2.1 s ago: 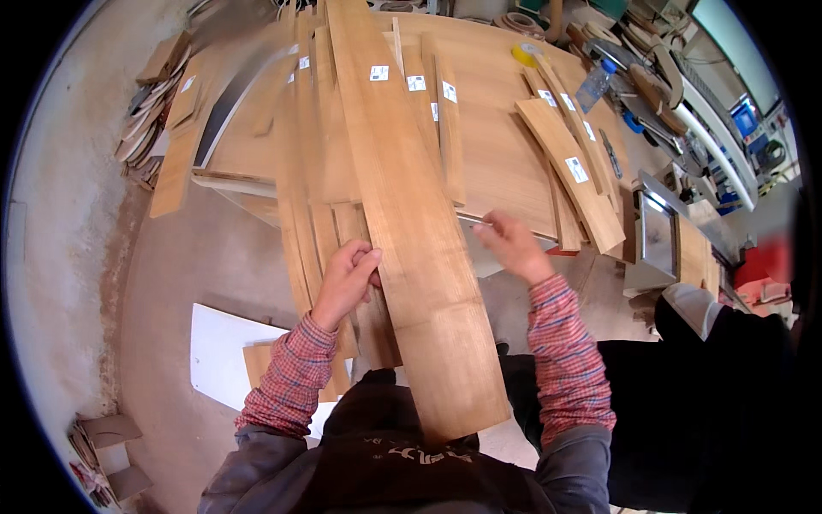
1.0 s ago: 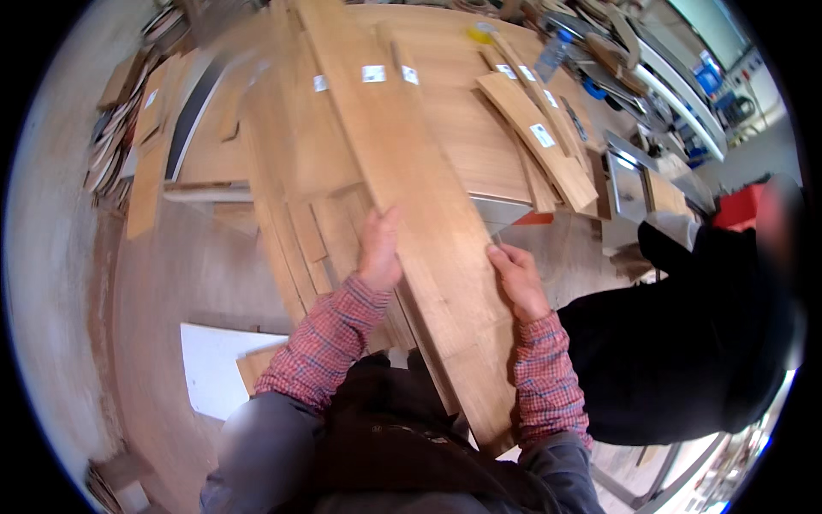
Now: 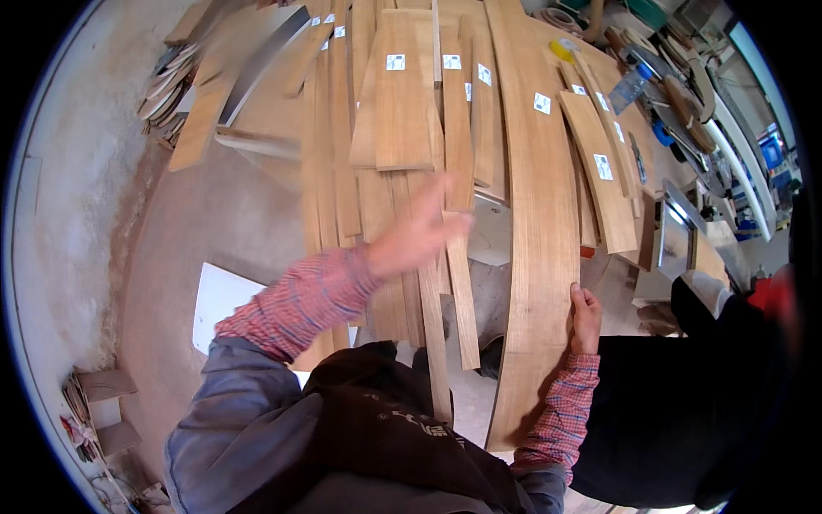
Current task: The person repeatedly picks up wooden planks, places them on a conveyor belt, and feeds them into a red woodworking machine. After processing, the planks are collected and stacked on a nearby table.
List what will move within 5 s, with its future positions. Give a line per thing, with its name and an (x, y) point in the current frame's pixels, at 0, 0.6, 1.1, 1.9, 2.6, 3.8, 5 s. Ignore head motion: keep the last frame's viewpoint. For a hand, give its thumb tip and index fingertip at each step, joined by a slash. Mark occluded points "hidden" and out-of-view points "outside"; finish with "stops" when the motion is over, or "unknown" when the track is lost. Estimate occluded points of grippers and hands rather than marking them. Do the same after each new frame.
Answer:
long wide wooden plank: (545, 206) (534, 268) stops
stack of short wooden boards: (396, 96) (399, 94) (391, 98) (524, 129) (545, 151) stops
bundle of long narrow wooden strips: (428, 263) (428, 263) (428, 263) (428, 263) (422, 230) (423, 229) (425, 289)
left hand: (462, 214)/(455, 176) (383, 111)/(373, 113) (361, 105)/(360, 108) (512, 151)/(504, 157) (324, 242)/(328, 239) (368, 349)/(372, 347) (388, 155)/(421, 157)
right hand: (576, 285)/(566, 294) (425, 150)/(440, 136) (396, 124)/(417, 127) (544, 165)/(550, 179) (436, 305)/(478, 276) (420, 348)/(452, 313) (429, 502)/(462, 472)

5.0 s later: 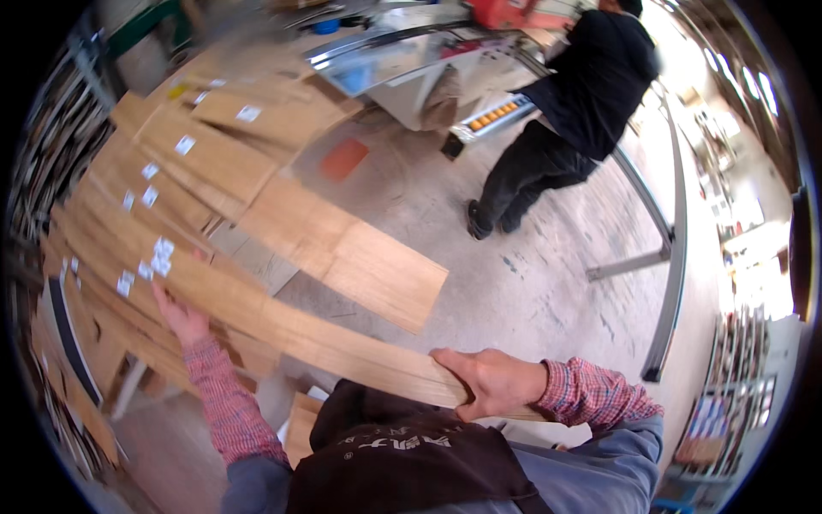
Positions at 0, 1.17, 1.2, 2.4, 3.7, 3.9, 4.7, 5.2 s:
bundle of long narrow wooden strips: (250, 312) (400, 230) (397, 236) (452, 297) (610, 231) (634, 226) (630, 163) (597, 211)
left hand: (158, 280)/(175, 255) (490, 329)/(481, 304) (493, 335)/(482, 311) (519, 403)/(523, 376) (583, 171)/(568, 139) (634, 153)/(625, 118) (672, 211)/(667, 200) (642, 249)/(638, 247)
right hand: (457, 413)/(438, 366) (418, 301)/(406, 213) (409, 306)/(399, 222) (504, 360)/(510, 292) (640, 133)/(633, 106) (626, 93)/(615, 79) (653, 171)/(640, 154) (620, 212)/(610, 204)

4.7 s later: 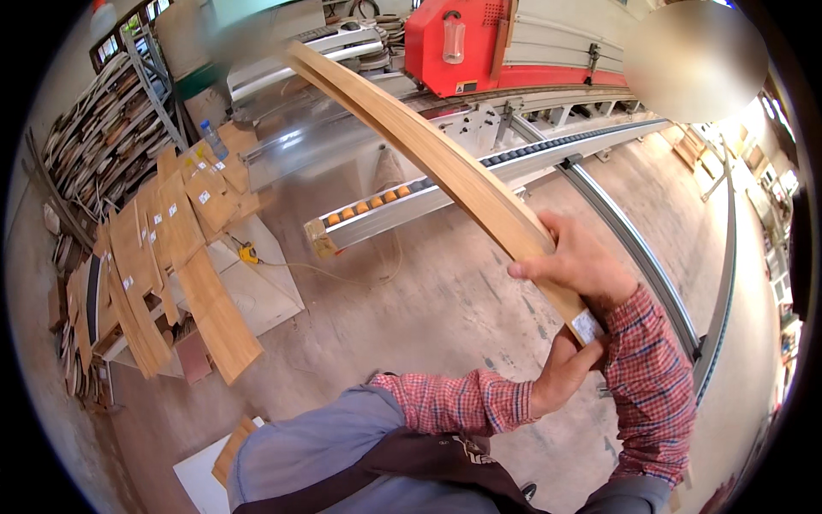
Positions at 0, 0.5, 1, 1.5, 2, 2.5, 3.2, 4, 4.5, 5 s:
bundle of long narrow wooden strips: (537, 254) (529, 318) (517, 333) (494, 312) (500, 322) (489, 318) (503, 296) (501, 292) (487, 273) (475, 242)
left hand: (602, 337)/(605, 314) (575, 385)/(579, 378) (539, 353)/(549, 361) (527, 351)/(533, 357) (517, 374)/(523, 380) (496, 360)/(503, 371) (499, 333)/(503, 345) (498, 312)/(505, 327) (500, 298)/(508, 314) (498, 290)/(508, 308)
right hand: (513, 270)/(521, 240) (523, 330)/(528, 315) (493, 305)/(499, 300) (496, 285)/(497, 292) (510, 304)/(508, 309) (515, 297)/(509, 304) (519, 293)/(512, 299) (516, 303)/(510, 303) (503, 279)/(495, 286) (512, 280)/(507, 281)

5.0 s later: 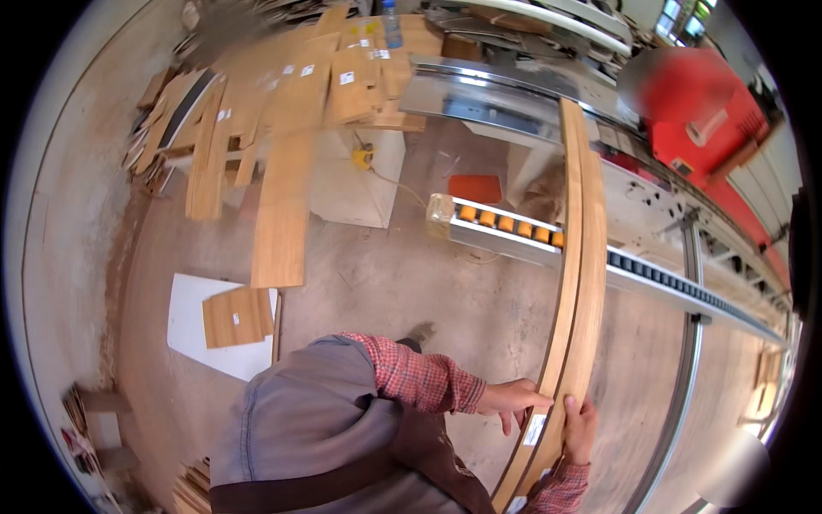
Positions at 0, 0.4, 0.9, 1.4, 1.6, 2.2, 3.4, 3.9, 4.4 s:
bundle of long narrow wooden strips: (574, 334) (569, 346) (573, 330) (570, 310) (569, 298) (539, 250) (582, 226) stops
left hand: (551, 402)/(543, 415) (549, 398)/(542, 411) (587, 166)/(586, 141) (595, 167)/(599, 142) (590, 171)/(603, 154) (572, 152)/(585, 142) (602, 171)/(602, 149) (599, 163)/(601, 143) (567, 167)/(560, 170)
right hand: (569, 397)/(565, 389) (570, 392)/(564, 388) (564, 396)/(558, 389) (576, 400)/(564, 409) (580, 370)/(568, 374) (596, 201)/(598, 205) (587, 191)/(576, 197) (579, 190)/(576, 190) (577, 188)/(574, 190)

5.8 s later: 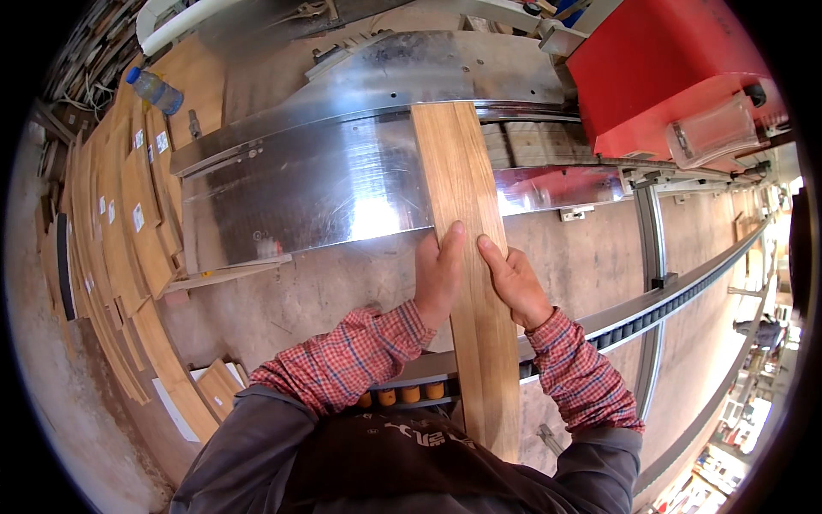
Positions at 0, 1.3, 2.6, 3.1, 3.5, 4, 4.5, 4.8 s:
bundle of long narrow wooden strips: (483, 308) (517, 273) (493, 297) (486, 313) (482, 315) (484, 321) (494, 319) (492, 311)
short wooden plank with label: (141, 218) (145, 220) (166, 270) (371, 261) (389, 249) (393, 250) stops
left hand: (457, 227)/(470, 229) (148, 250)/(146, 263) (214, 389)/(213, 374) (359, 340)/(368, 324) (383, 272)/(391, 259) (388, 267)/(394, 255) (394, 260)/(407, 250) (398, 262)/(409, 250)
right hand: (479, 244)/(466, 252) (500, 239)/(508, 227) (471, 242)/(477, 223) (463, 244)/(468, 231) (462, 249)/(465, 234) (458, 260)/(461, 249) (468, 252)/(461, 248) (471, 253)/(464, 248)

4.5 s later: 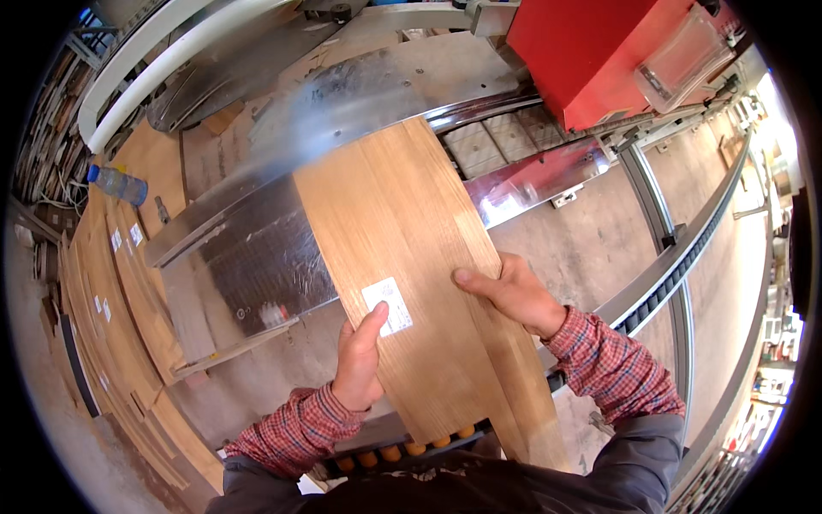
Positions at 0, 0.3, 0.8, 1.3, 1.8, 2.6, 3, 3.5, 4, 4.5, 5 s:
bundle of long narrow wooden strips: (506, 341) (502, 334) (524, 326) (547, 313) (569, 295) (610, 263) (631, 247) (667, 217) (691, 191) (743, 219) (743, 219)
short wooden plank with label: (383, 293) (377, 294) (406, 280) (449, 263) (495, 239) (571, 204) (600, 195) (646, 177) (677, 157) (682, 143) (744, 186)
left hand: (383, 309)/(396, 294) (386, 310)/(397, 293) (409, 299)/(419, 285) (436, 285)/(445, 273) (468, 266)/(469, 255) (531, 229)/(525, 222) (564, 211)/(555, 205) (619, 172)/(614, 169) (651, 150)/(647, 150) (658, 133)/(649, 141) (571, 380)/(563, 362)
right hand: (457, 279)/(450, 275) (461, 280)/(454, 274) (480, 270)/(473, 267) (508, 254)/(497, 255) (536, 237)/(522, 239) (579, 207)/(563, 210) (605, 194)/(589, 197) (639, 163)/(627, 169) (664, 146)/(653, 154) (704, 150)/(704, 144) (615, 286)/(614, 271)

